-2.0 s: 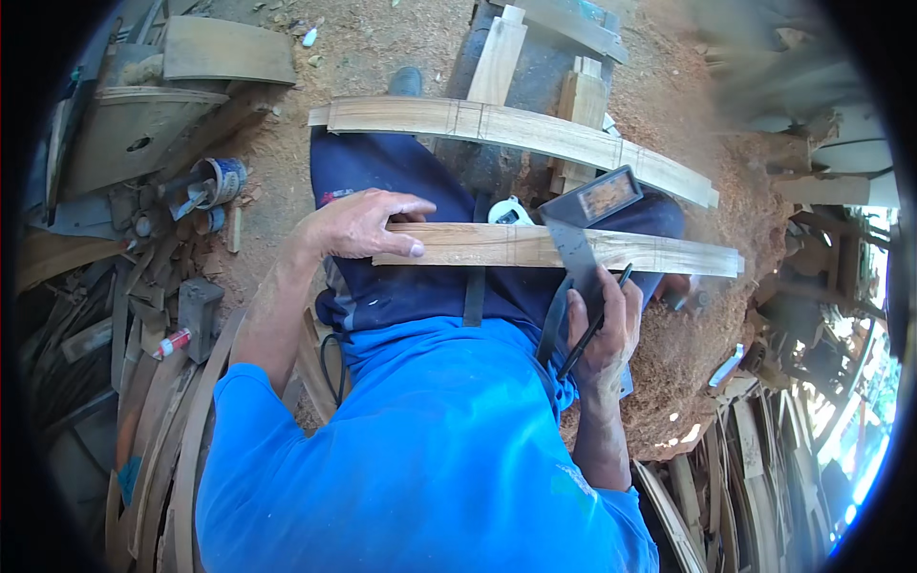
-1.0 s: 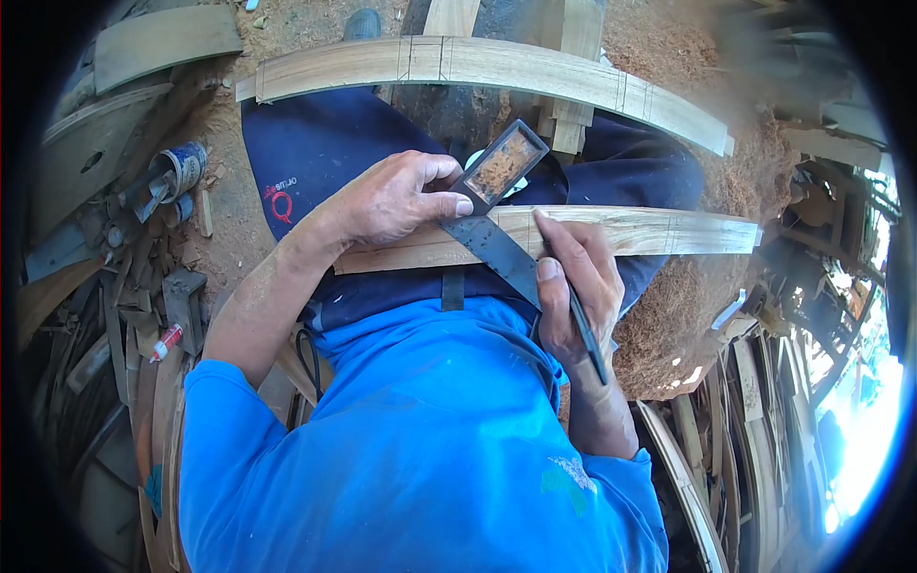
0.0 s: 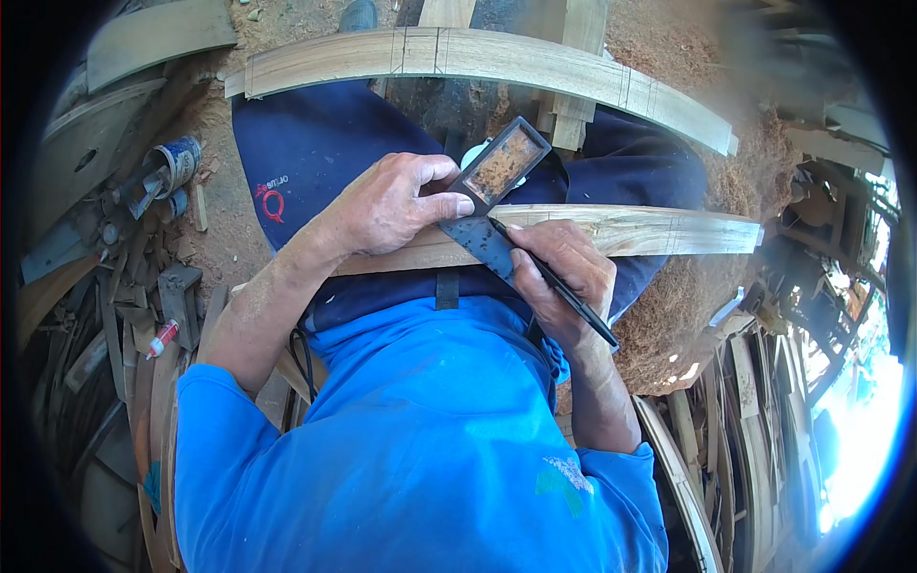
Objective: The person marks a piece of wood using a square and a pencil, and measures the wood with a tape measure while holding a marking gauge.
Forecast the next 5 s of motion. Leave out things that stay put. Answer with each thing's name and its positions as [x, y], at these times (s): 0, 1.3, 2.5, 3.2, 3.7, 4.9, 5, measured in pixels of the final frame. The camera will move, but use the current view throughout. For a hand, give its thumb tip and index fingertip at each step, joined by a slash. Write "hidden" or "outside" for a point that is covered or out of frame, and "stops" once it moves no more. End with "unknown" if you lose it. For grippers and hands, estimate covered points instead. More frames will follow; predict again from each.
metal try square: [487, 244] [485, 245] [491, 248] [438, 252] [485, 246] [526, 236] [576, 219]
black pen: [556, 284] [559, 276] [616, 314] [536, 346] [567, 338] [574, 329] [606, 328]
curved wooden rail with a knot: [533, 226] [538, 226] [555, 228] [537, 225] [555, 225] [554, 220] [538, 221]
left hand: [472, 208]/[450, 202] [463, 208]/[447, 203] [466, 199]/[448, 201] [403, 201]/[387, 203] [455, 196]/[430, 195] [497, 180]/[478, 175] [483, 176]/[473, 167]
right hand: [515, 256]/[516, 231] [518, 254]/[517, 233] [575, 284]/[574, 272] [499, 331]/[513, 314] [539, 311]/[551, 303] [550, 294]/[565, 289] [583, 285]/[598, 287]

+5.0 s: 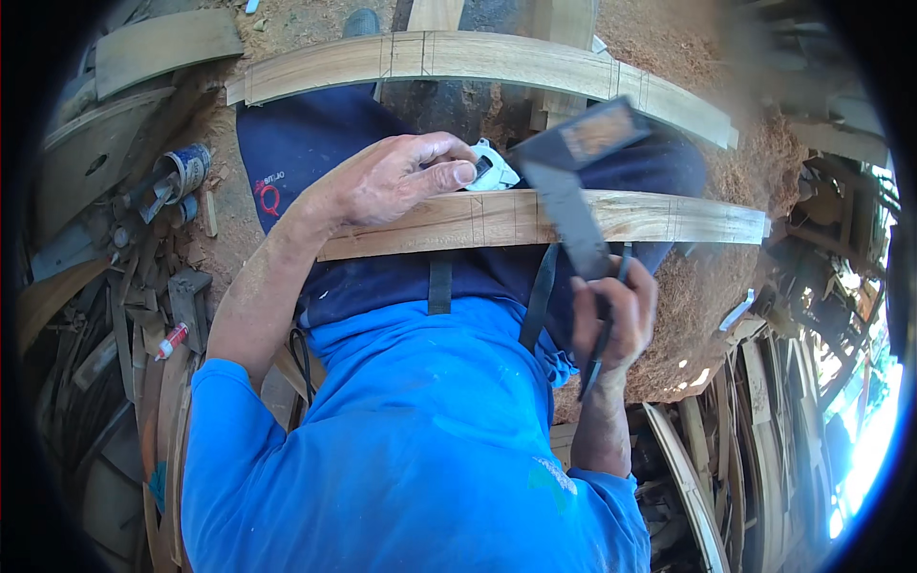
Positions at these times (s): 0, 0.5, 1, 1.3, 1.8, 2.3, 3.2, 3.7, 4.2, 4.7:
metal try square: [570, 215] [673, 221] [681, 231] [548, 221] [489, 229] outside outside stops
black pen: [605, 327] [665, 337] [669, 346] [590, 333] [551, 324] [667, 65] [591, 89] [614, 90] [609, 82] [611, 82]
curved wooden rail with a knot: [530, 216] [532, 213] [535, 210] [536, 212] [536, 212] [502, 186] [466, 102] [480, 79] [479, 68] [477, 68]
curved pale wooden rail: [487, 56] [487, 56] [487, 56] [487, 56] [487, 56] [487, 56] [487, 56] [483, 45] [483, 33] [480, 31]
left hand: [473, 173]/[466, 166] [432, 197]/[430, 193] [431, 196]/[432, 195] [442, 155]/[449, 153] [455, 197]/[451, 164] [375, 214]/[393, 151] [348, 147]/[353, 88] [361, 107]/[393, 13] [361, 99]/[398, 7] [381, 100]/[401, 2]
right hand: [581, 283]/[595, 283] [649, 290]/[665, 298] [653, 296]/[669, 305] [561, 291]/[577, 294] [522, 295]/[535, 289] [631, 35]/[641, 25] [554, 122]/[564, 62] [595, 134]/[597, 58] [575, 116]/[594, 51] [586, 114]/[595, 53]

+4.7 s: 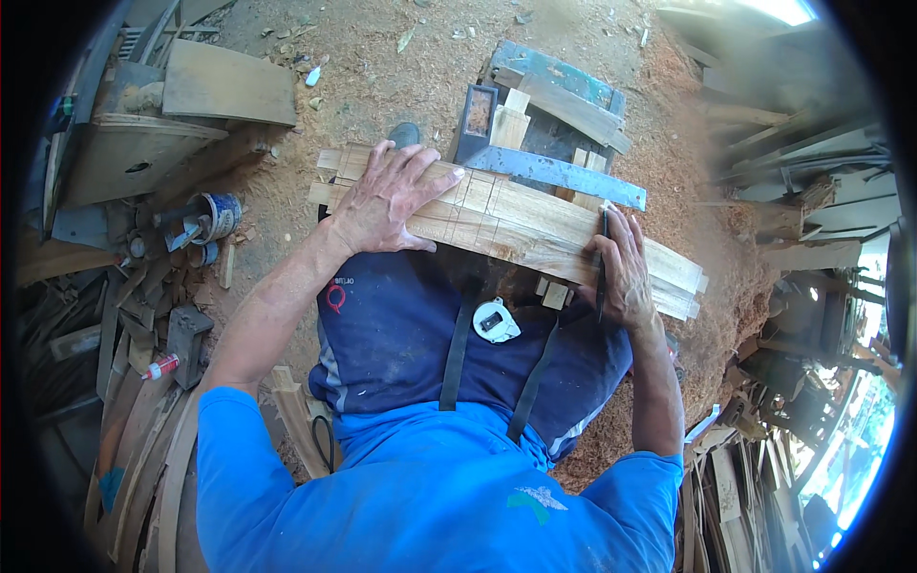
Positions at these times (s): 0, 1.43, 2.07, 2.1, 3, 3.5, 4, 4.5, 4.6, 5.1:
metal try square: [533, 166] [523, 162] [508, 220] [503, 216] [474, 221] stops
black pen: [602, 262] [579, 176] [517, 332] [510, 332] [520, 279] [514, 281] [511, 280] [517, 292] [519, 296] [524, 302]
left hand: [425, 247]/[459, 172] [425, 247]/[461, 173] [466, 197]/[483, 90] [469, 193]/[498, 94] [459, 165]/[465, 130] stops
right hand: [578, 285]/[595, 239] [545, 170]/[566, 159] [497, 273]/[497, 242] [479, 277]/[478, 246] [502, 258]/[512, 234] [499, 259]/[506, 237] [499, 257]/[505, 237] [499, 263]/[504, 248] [499, 267]/[503, 253] [496, 275]/[497, 267]

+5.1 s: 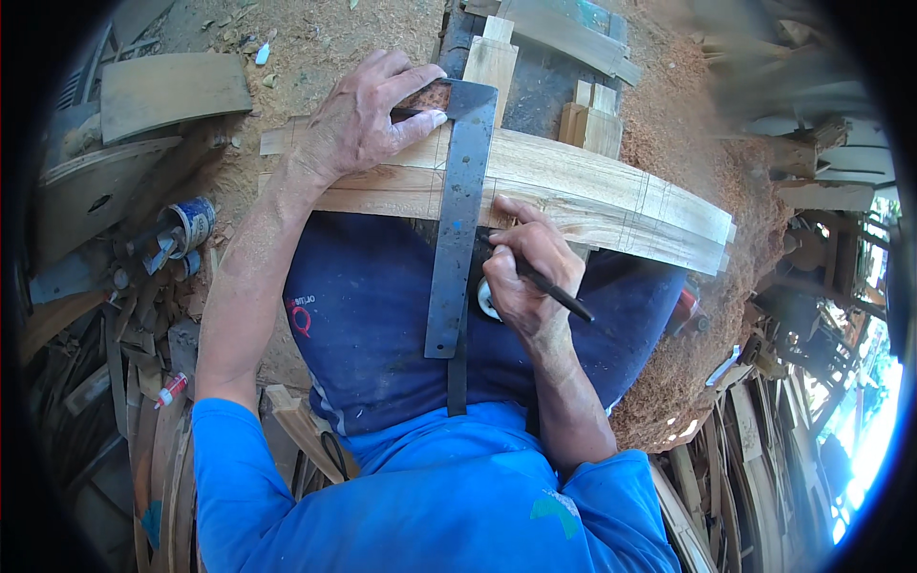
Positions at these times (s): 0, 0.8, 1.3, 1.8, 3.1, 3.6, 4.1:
metal try square: [463, 186] [407, 177] [558, 181] [580, 242] [489, 358] stops
black pen: [539, 279] [491, 301] [589, 326] [600, 370] [568, 429] [578, 431] [588, 412]
curved wooden rail with a knot: [493, 203] [493, 203] [503, 203] [516, 227] [539, 335] stops
left hand: [433, 118]/[435, 71] [294, 28]/[378, 16] [391, 216]/[415, 144] [415, 228]/[448, 190] [463, 317]/[427, 311] [468, 316]/[424, 313] [470, 323]/[422, 318]
right hand: [500, 249]/[501, 240] [460, 296]/[483, 244] [560, 291]/[611, 257] [574, 340]/[622, 314] [540, 418]/[563, 387] [555, 411]/[571, 382] [551, 391]/[558, 381]

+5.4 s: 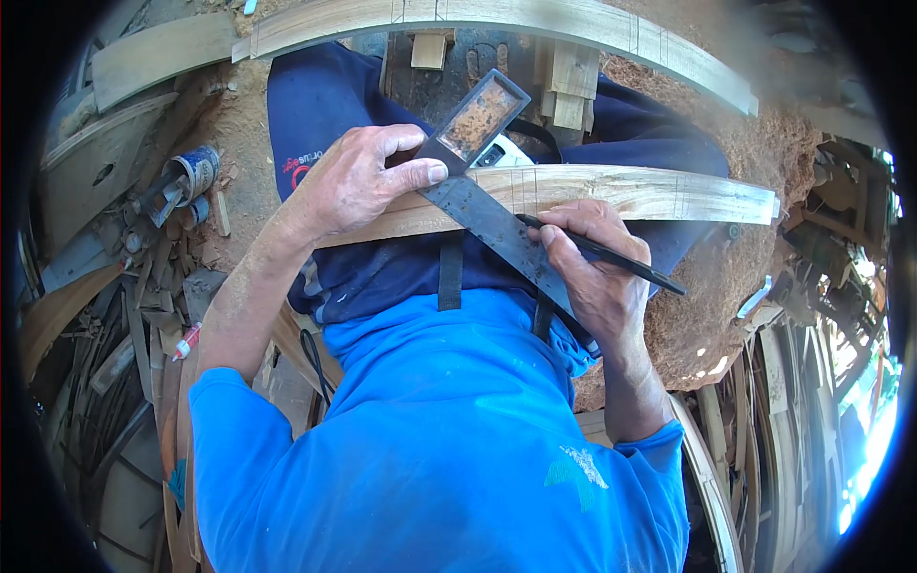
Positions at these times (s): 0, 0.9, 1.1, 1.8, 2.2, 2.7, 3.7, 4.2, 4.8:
metal try square: [484, 218] [476, 222] [476, 220] [742, 246] [623, 262] [618, 259] [635, 276] [634, 265] [643, 261]
black pen: [602, 252] [599, 285] [538, 294] [717, 384] [634, 359] [632, 361] [712, 279] [716, 283] [698, 292]
curved wooden rail with a knot: [536, 191] [545, 191] [544, 189] [644, 208] [690, 202] [689, 202] [700, 212] stops
left hand: [450, 167]/[413, 173] [433, 162]/[411, 171] [434, 160]/[420, 166] [577, 254]/[574, 206] [553, 193]/[584, 170] [641, 214]/[610, 208] [657, 228]/[635, 221] [650, 227]/[624, 221] [656, 228]/[631, 223]
right hand: [548, 238]/[545, 221] [561, 262]/[567, 233] [518, 289]/[526, 264] [713, 326]/[704, 288] [614, 326]/[607, 291] [614, 330]/[605, 293] [706, 246]/[696, 223] [705, 257]/[699, 238] [679, 254]/[690, 242]

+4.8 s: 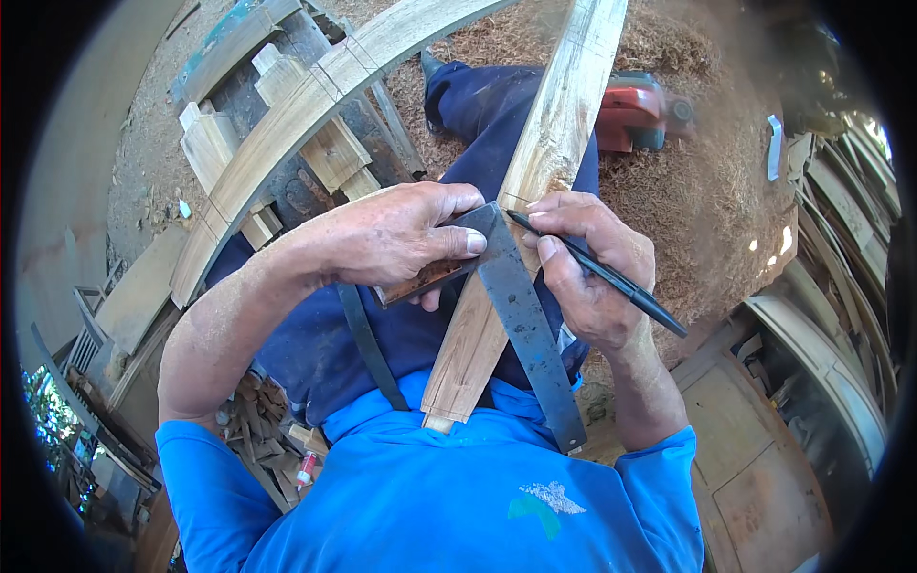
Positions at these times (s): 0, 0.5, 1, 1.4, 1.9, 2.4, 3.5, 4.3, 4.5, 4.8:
metal try square: [507, 279] [506, 282] [506, 285] [509, 291] [512, 298] [507, 295] [491, 304] [508, 291] stops
black pen: [598, 269] [592, 271] [584, 290] [594, 279] [608, 353] [601, 361] [565, 391] [565, 356] [564, 356] [573, 364]
curved wooden rail with a knot: [542, 169] [541, 170] [541, 169] [547, 166] [535, 194] [532, 194] [525, 198] [531, 191] stops
left hand: [488, 241]/[477, 244] [484, 249]/[477, 246] [484, 247]/[474, 247] [485, 246]/[476, 244] [486, 242]/[473, 243] [482, 241]/[469, 243] [472, 264]/[466, 255] [485, 240]/[472, 240] [486, 239]/[473, 239] [493, 237]/[470, 241]
right hand: [543, 243]/[543, 222] [537, 244]/[539, 228] [532, 258]/[532, 238] [539, 256]/[537, 240] [555, 318]/[565, 305] [551, 320]/[562, 311] [529, 361]/[540, 345] [536, 324]/[538, 286] [535, 324]/[538, 288] [529, 328]/[528, 299]

